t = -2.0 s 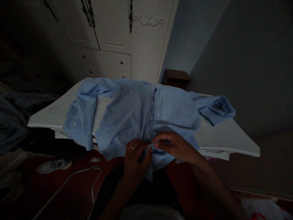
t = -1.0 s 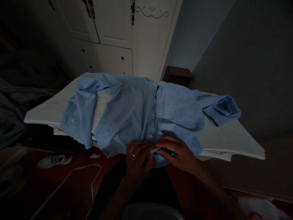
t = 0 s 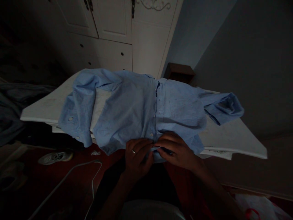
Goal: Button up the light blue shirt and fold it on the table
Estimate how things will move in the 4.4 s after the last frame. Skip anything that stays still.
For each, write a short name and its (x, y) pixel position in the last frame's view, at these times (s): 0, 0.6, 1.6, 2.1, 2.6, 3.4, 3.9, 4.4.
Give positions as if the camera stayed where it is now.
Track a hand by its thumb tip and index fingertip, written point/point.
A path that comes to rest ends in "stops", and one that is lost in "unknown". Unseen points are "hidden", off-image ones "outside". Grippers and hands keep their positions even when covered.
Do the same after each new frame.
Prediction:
left hand: (150, 150)/(155, 146) (150, 150)/(154, 148) (150, 166)/(156, 163) (152, 163)/(153, 162) (151, 160)/(150, 169) (120, 143)/(116, 144) unknown
right hand: (158, 149)/(152, 146) (160, 149)/(154, 149) (156, 159)/(151, 167) (157, 163)/(153, 167) (158, 161)/(158, 169) (194, 149)/(200, 149) (216, 163)/(213, 166) (200, 176)/(199, 162)

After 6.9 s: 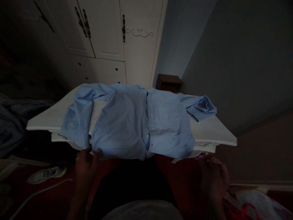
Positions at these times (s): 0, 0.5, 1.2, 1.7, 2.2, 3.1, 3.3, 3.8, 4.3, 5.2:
light blue button-up shirt: (146, 125) (145, 124) (147, 122) (146, 120) (146, 121) (145, 116) stops
left hand: (99, 150)/(95, 148) (143, 139)/(145, 133) (145, 135)/(144, 123) (142, 134)/(146, 120) (142, 134)/(146, 120) (147, 135)/(147, 133) (145, 131)/(147, 133) (144, 131)/(146, 133) (144, 131)/(148, 132) (143, 133)/(148, 127)
right hand: (208, 160)/(204, 159) (153, 133)/(145, 136) (176, 117)/(169, 120) (146, 155)/(142, 155) (163, 160)/(158, 161) (147, 131)/(148, 132) (149, 131)/(148, 133) (146, 132)/(148, 134) (148, 131)/(149, 133) (150, 130)/(148, 132)

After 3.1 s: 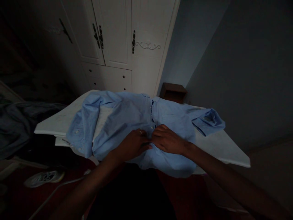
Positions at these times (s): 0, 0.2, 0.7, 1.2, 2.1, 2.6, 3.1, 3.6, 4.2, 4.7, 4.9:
left hand: (152, 147)/(151, 145) (150, 143)/(151, 145) (149, 143)/(150, 145) (148, 142)/(153, 144) (148, 145)/(154, 139) (145, 144)/(153, 135) (150, 143)/(152, 139) (149, 144)/(151, 139) (149, 144)/(152, 141) (150, 143)/(151, 139) (150, 142)/(150, 139)
right hand: (152, 143)/(153, 144) (154, 143)/(152, 145) (151, 144)/(152, 146) (153, 143)/(154, 145) (155, 142)/(153, 144) (153, 141)/(150, 141) (153, 141)/(150, 141) (154, 139)/(151, 141) (156, 138)/(151, 140) (156, 141)/(151, 138) (159, 137)/(155, 128)

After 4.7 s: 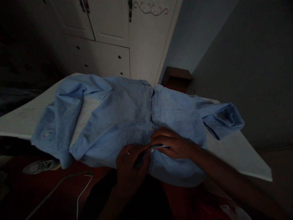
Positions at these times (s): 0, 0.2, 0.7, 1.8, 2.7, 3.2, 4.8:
left hand: (149, 152)/(149, 148) (148, 151)/(148, 148) (146, 154)/(147, 151) (145, 156)/(146, 150) (137, 161)/(138, 146) (136, 164)/(137, 146) (132, 145)/(130, 147)
right hand: (156, 150)/(150, 146) (160, 146)/(156, 134) (161, 161)/(157, 158) (152, 155)/(150, 165) (169, 170)/(171, 169) unknown

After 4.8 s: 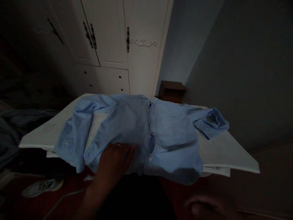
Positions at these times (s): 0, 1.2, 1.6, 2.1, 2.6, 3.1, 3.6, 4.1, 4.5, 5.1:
light blue button-up shirt: (150, 136) (149, 125) (149, 129) (150, 134) (151, 135) (151, 136) (152, 136) (151, 135) (152, 134) (150, 132)
left hand: (135, 147)/(134, 150) (148, 135)/(152, 130) (148, 135)/(151, 128) (147, 136)/(148, 138) (150, 137)/(151, 138) (149, 135)/(154, 137) (152, 139)/(155, 136) (149, 139)/(155, 135) (151, 139)/(155, 133) (150, 136)/(155, 126)
right hand: (191, 196)/(183, 197) (156, 97)/(153, 98) (155, 97)/(150, 95) (155, 136)/(147, 139) (153, 137)/(153, 138) (153, 136)/(154, 139) (154, 136)/(155, 138) (153, 135)/(152, 134) stops

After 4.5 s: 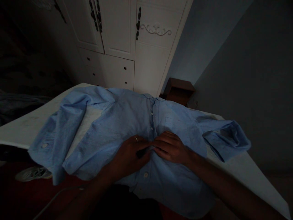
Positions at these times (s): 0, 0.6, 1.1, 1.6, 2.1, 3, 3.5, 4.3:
left hand: (151, 153)/(156, 145) (150, 149)/(158, 137) (149, 150)/(156, 134) (150, 149)/(157, 138) (151, 151)/(157, 141) (150, 150)/(156, 140) (150, 151)/(156, 145) (151, 150)/(156, 144)

